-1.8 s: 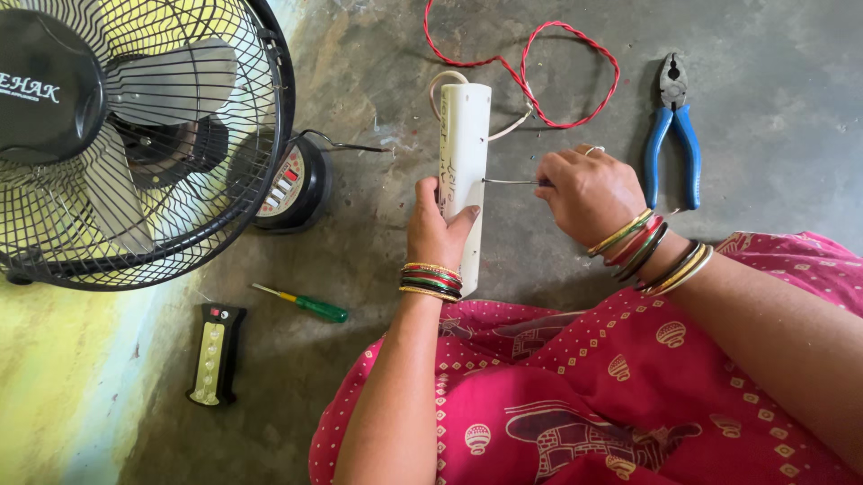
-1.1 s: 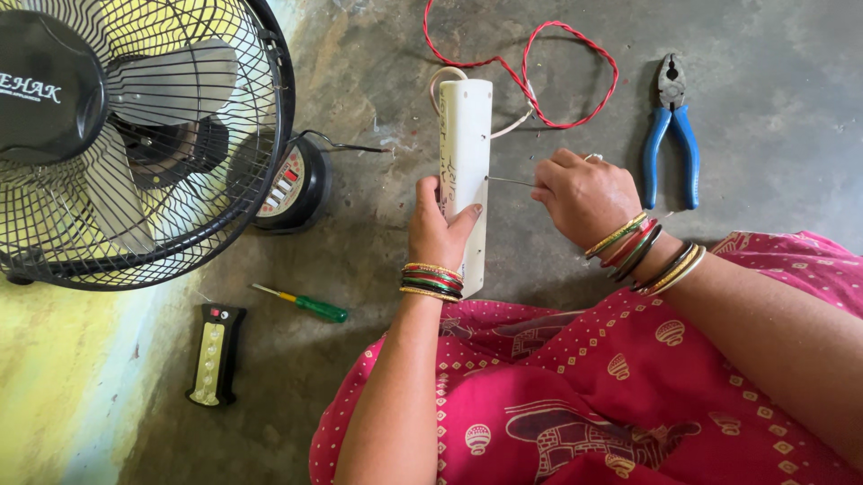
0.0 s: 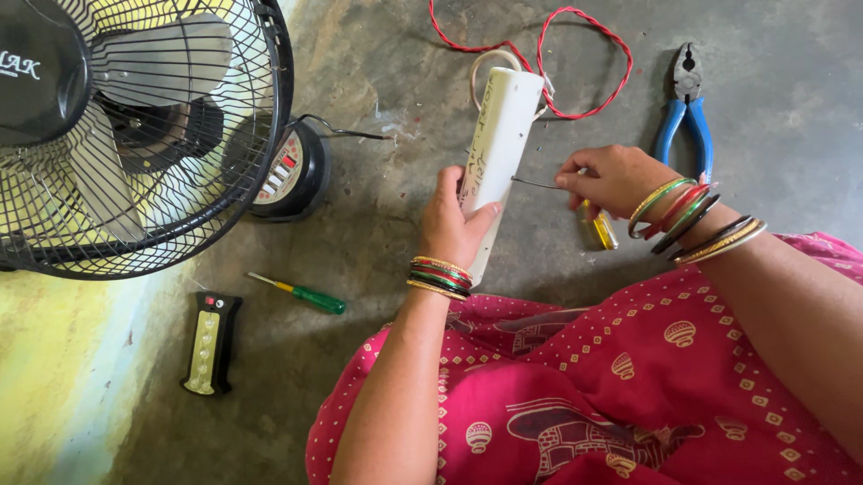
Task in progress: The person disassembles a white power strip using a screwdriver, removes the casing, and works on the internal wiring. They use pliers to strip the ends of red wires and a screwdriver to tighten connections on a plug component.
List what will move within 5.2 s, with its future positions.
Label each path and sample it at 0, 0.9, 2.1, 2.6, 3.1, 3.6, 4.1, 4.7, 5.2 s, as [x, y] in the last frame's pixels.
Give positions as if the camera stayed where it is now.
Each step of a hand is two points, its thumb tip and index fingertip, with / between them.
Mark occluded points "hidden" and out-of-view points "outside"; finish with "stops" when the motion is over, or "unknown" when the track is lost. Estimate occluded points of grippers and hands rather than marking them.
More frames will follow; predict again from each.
white power strip: [491, 175] [468, 172] [464, 174] [471, 179] [475, 183] [475, 181] [480, 184] [482, 171] [482, 213]
dark-handled screwdriver: [564, 187] [548, 170] [542, 164] [553, 173] [554, 175] [551, 176] [553, 175] [576, 173] [604, 155]
left hand: [496, 205]/[464, 173] [477, 196]/[446, 170] [476, 189]/[444, 172] [481, 190]/[451, 171] [484, 194]/[454, 173] [487, 195]/[459, 173] [490, 197]/[460, 170] [481, 203]/[460, 177] [482, 227]/[472, 194]
right hand: [561, 182]/[564, 187] [558, 174]/[550, 158] [547, 175]/[550, 165] [549, 177]/[563, 172] [546, 190]/[560, 176] [548, 183]/[554, 173] [549, 173]/[561, 176] [576, 174]/[571, 164] [599, 160]/[611, 151]

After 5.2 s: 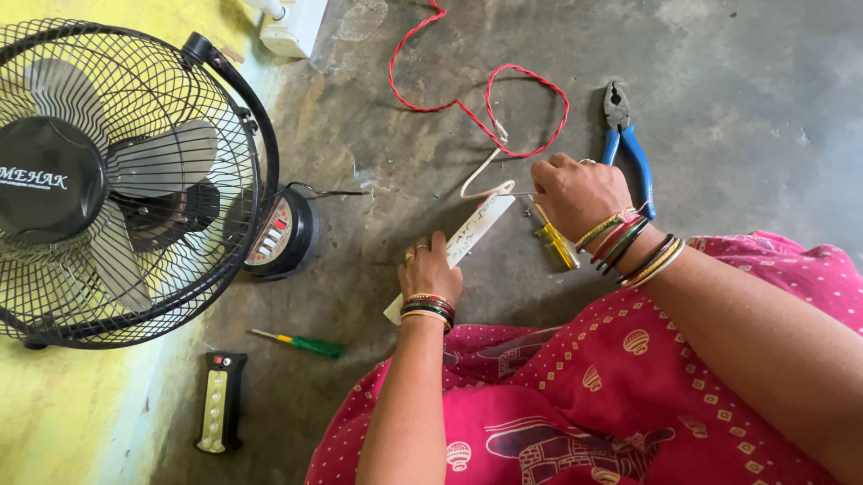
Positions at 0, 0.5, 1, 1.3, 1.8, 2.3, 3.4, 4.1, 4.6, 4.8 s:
white power strip: [450, 256] [416, 242] [415, 240] [422, 257] [412, 270] [411, 275] [406, 279] stops
dark-handled screwdriver: [542, 194] [535, 204] [474, 268] [520, 231] [508, 225] [531, 204] [508, 230] [501, 233] stops
left hand: [452, 268]/[439, 239] [423, 257]/[406, 237] [417, 254]/[399, 229] [421, 271]/[404, 245] [430, 260]/[402, 227] [438, 275]/[418, 231] [424, 251]/[417, 234] stops
right hand: [538, 199]/[547, 190] [531, 209]/[527, 202] [487, 268]/[468, 253] [522, 234]/[518, 227] [502, 227]/[501, 230] [525, 198]/[518, 203] [503, 238]/[500, 228] [496, 236]/[501, 233] [498, 225]/[510, 233] [500, 240]/[508, 240]

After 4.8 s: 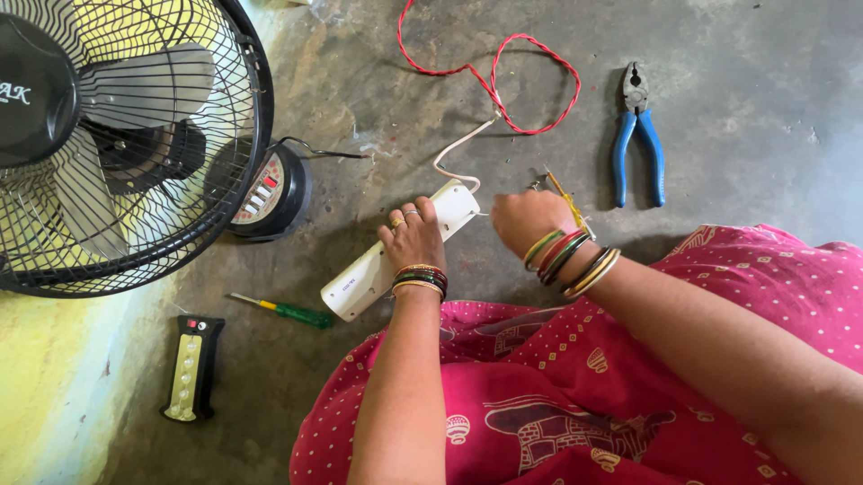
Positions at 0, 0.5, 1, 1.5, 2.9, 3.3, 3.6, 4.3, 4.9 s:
dark-handled screwdriver: [504, 217] [512, 218] [498, 223] [492, 217] [489, 208] [480, 207] [477, 202] [491, 197] [494, 195]
right hand: [506, 221]/[513, 222] [502, 222]/[504, 221] [503, 231]/[507, 224] [497, 226]/[503, 224] [496, 213]/[501, 210] [486, 209]/[491, 208] [487, 209]/[490, 210] [504, 206]/[492, 189] [507, 203]/[508, 199]

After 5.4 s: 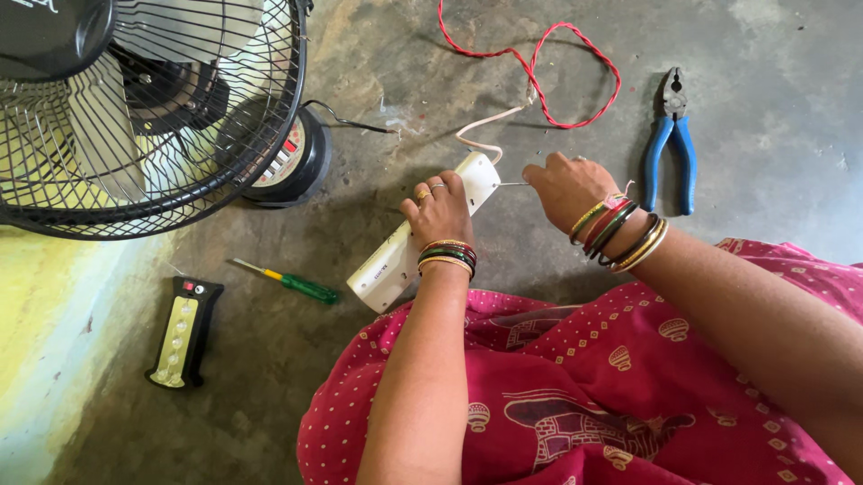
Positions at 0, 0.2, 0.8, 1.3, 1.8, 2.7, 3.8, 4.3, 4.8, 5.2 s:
right hand: [547, 187]/[534, 179] [541, 191]/[532, 187] [548, 184]/[537, 178] [541, 167]/[554, 163] [546, 187]/[540, 176] [536, 189]/[557, 187] [547, 188]/[539, 180] [537, 183]/[547, 184] [549, 188]/[540, 187] [534, 188]/[553, 194]

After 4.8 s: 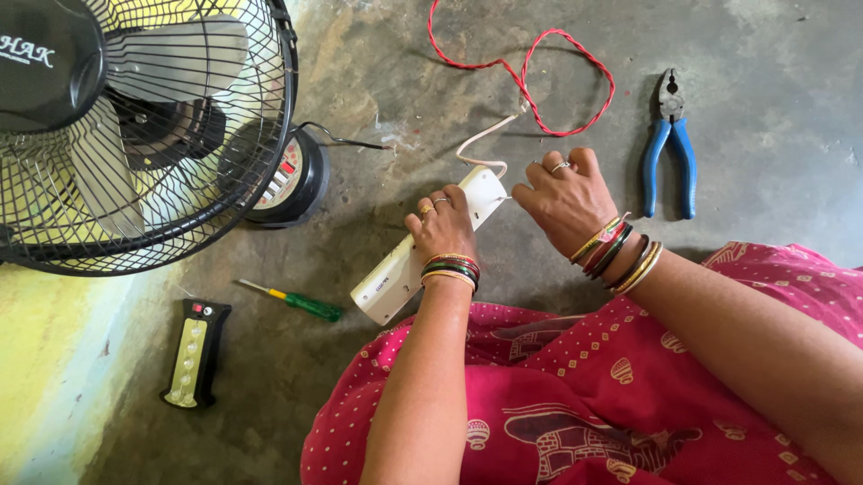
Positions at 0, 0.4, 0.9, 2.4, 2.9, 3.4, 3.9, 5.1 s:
white power strip: [429, 245] [430, 245] [433, 248] [413, 283] [418, 270] [415, 261] [418, 256] [426, 258]
dark-handled screwdriver: [526, 195] [530, 199] [522, 200] [599, 220] [575, 201] [571, 178] [567, 195] [561, 208]
left hand: [454, 215]/[444, 189] [455, 215]/[447, 192] [456, 211]/[447, 192] [448, 256]/[433, 211] [450, 238]/[435, 199] [439, 235]/[426, 197] [442, 235]/[428, 191] [458, 234]/[450, 192]
right hand: [541, 201]/[531, 200] [527, 201]/[546, 204] [535, 213]/[524, 204] [587, 230]/[606, 212] [574, 214]/[577, 196] [577, 188]/[573, 176] [573, 204]/[569, 188] [561, 218]/[564, 202]

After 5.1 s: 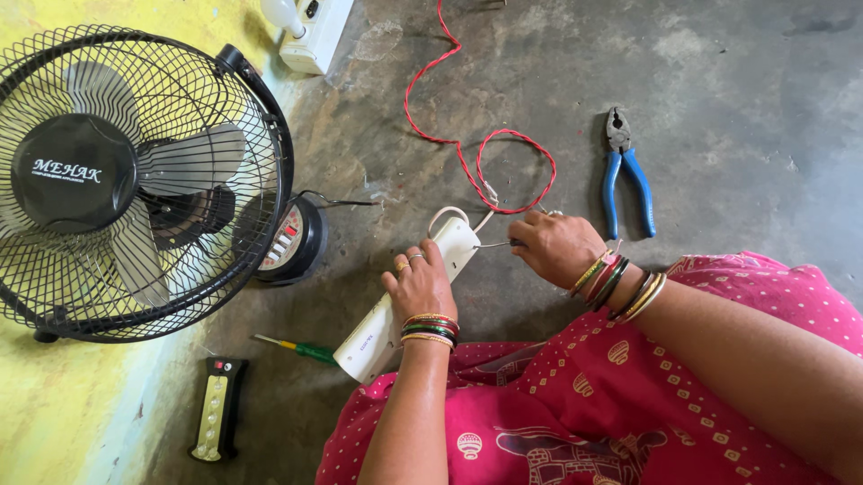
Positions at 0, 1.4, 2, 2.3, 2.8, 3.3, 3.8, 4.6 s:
white power strip: [407, 299] [388, 289] [400, 304] [400, 307] [397, 305] [388, 299] [391, 291] [377, 303]
dark-handled screwdriver: [514, 242] [526, 218] [527, 226] [528, 226] [530, 217] [526, 228] [531, 263] [553, 167]
left hand: [433, 274]/[421, 240] [409, 266]/[409, 224] [425, 266]/[429, 233] [420, 268]/[422, 238] [405, 281]/[392, 244] [408, 281]/[373, 255] [402, 280]/[379, 264] [501, 274]/[471, 232]
right hand: [514, 252]/[516, 237] [523, 229]/[525, 219] [520, 231]/[525, 223] [521, 230]/[526, 221] [523, 223]/[526, 216] [525, 233]/[530, 224] [528, 230]/[528, 222] [596, 142]/[598, 137]

